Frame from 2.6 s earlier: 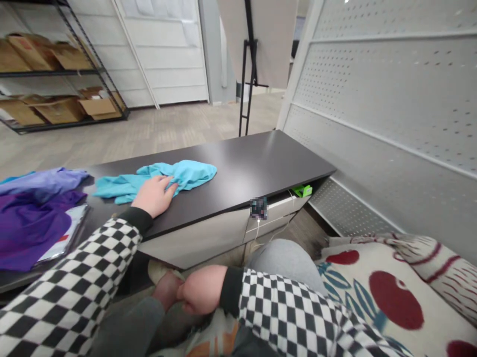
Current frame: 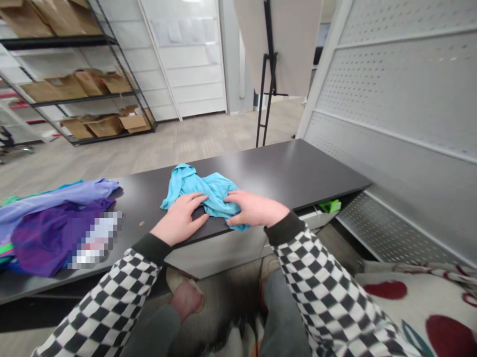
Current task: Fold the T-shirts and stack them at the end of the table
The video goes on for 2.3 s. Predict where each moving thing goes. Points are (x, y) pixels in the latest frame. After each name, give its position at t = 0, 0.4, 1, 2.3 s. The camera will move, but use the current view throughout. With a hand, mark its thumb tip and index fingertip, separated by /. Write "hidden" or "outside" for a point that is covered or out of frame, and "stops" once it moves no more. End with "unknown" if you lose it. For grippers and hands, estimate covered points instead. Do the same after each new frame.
turquoise T-shirt: (206, 191) (199, 207) (194, 200) (204, 200)
left hand: (208, 212)/(209, 200) (187, 203)/(187, 201) (197, 218)/(198, 214) (140, 196)/(136, 192)
right hand: (227, 221)/(221, 205) (202, 204)/(202, 209) (218, 203)/(216, 181) (259, 172)/(258, 170)

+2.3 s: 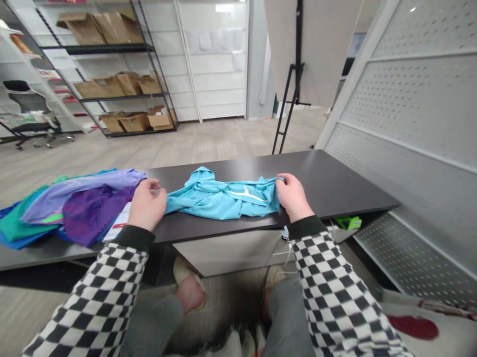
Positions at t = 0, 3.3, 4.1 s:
turquoise T-shirt: (220, 198) (225, 287) (230, 211)
left hand: (163, 188)/(160, 184) (64, 212)/(89, 215) (190, 167)/(190, 170)
right hand: (275, 178)/(274, 176) (280, 154)/(286, 163) (253, 160)/(255, 162)

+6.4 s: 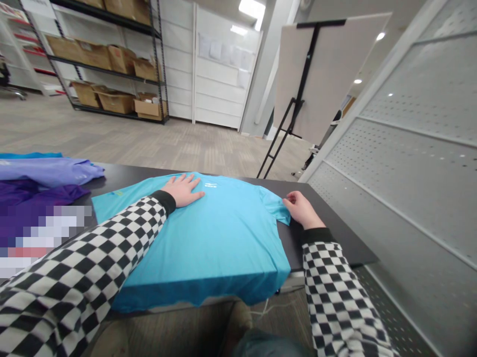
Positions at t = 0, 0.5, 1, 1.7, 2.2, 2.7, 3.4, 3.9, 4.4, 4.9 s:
turquoise T-shirt: (207, 236) (205, 236) (206, 234) (215, 232) (215, 232) (213, 236) (197, 220) (197, 224) (194, 230) (205, 232)
left hand: (205, 192)/(200, 179) (198, 189)/(192, 177) (205, 192)/(203, 179) (241, 189)/(238, 182) (243, 193)/(238, 180) (245, 196)/(237, 181) (281, 284)/(290, 250) (277, 284)/(285, 246) (191, 202)/(184, 183) (161, 193)/(146, 181)
right hand: (284, 198)/(286, 197) (242, 202)/(247, 191) (258, 189)/(254, 185) (253, 193)/(252, 185) (252, 192)/(256, 184) (258, 198)/(259, 190) stops

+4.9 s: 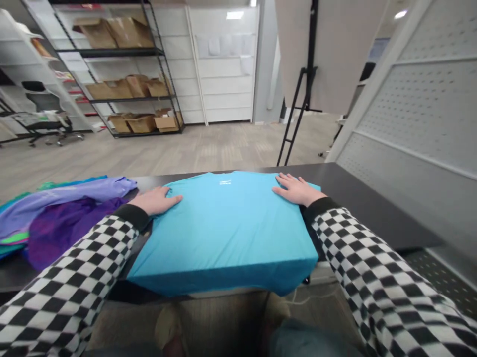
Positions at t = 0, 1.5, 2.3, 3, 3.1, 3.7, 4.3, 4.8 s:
left hand: (181, 195)/(169, 187) (182, 194)/(170, 184) (181, 193)/(170, 184) (189, 189)/(176, 181) (189, 189)/(176, 181) (196, 219)/(200, 208) (152, 297)/(168, 281) (166, 318)/(186, 306)
right hand: (273, 188)/(274, 177) (279, 187)/(288, 178) (303, 181)/(299, 175) (288, 184)/(292, 175) (289, 184)/(292, 176) (312, 184)/(315, 187) (218, 170)/(223, 166) (246, 177)/(244, 173)

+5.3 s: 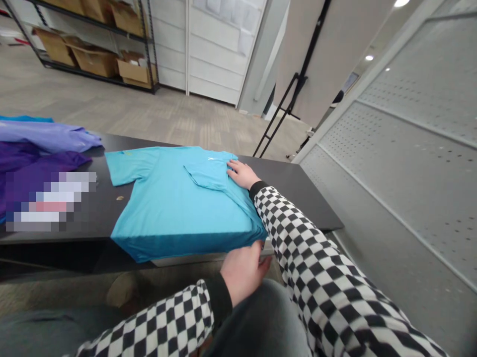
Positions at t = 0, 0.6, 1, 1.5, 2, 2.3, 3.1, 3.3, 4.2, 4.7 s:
right hand: (227, 170)/(225, 163) (227, 170)/(226, 163) (227, 170)/(226, 163) (227, 170)/(227, 162) (234, 167)/(231, 161) (238, 164)/(234, 159) (239, 159)/(236, 158) (240, 150)/(240, 151) (235, 154)/(232, 152) (226, 169)/(229, 160)

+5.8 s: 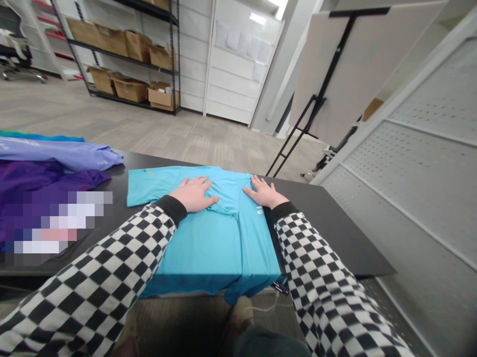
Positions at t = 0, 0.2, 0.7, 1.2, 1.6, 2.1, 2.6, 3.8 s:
left hand: (219, 197)/(213, 181) (219, 198)/(213, 182) (211, 191)/(207, 183) (203, 183)/(197, 183) (196, 179)/(196, 181) (195, 182)/(195, 179) (204, 183)/(200, 177) (220, 215)/(208, 213)
right hand: (243, 188)/(249, 178) (244, 187)/(253, 177) (259, 180)/(254, 179) (255, 179)/(255, 174) (248, 182)/(251, 175) (245, 183)/(251, 174) (245, 181)/(253, 172) (233, 189)/(237, 178)

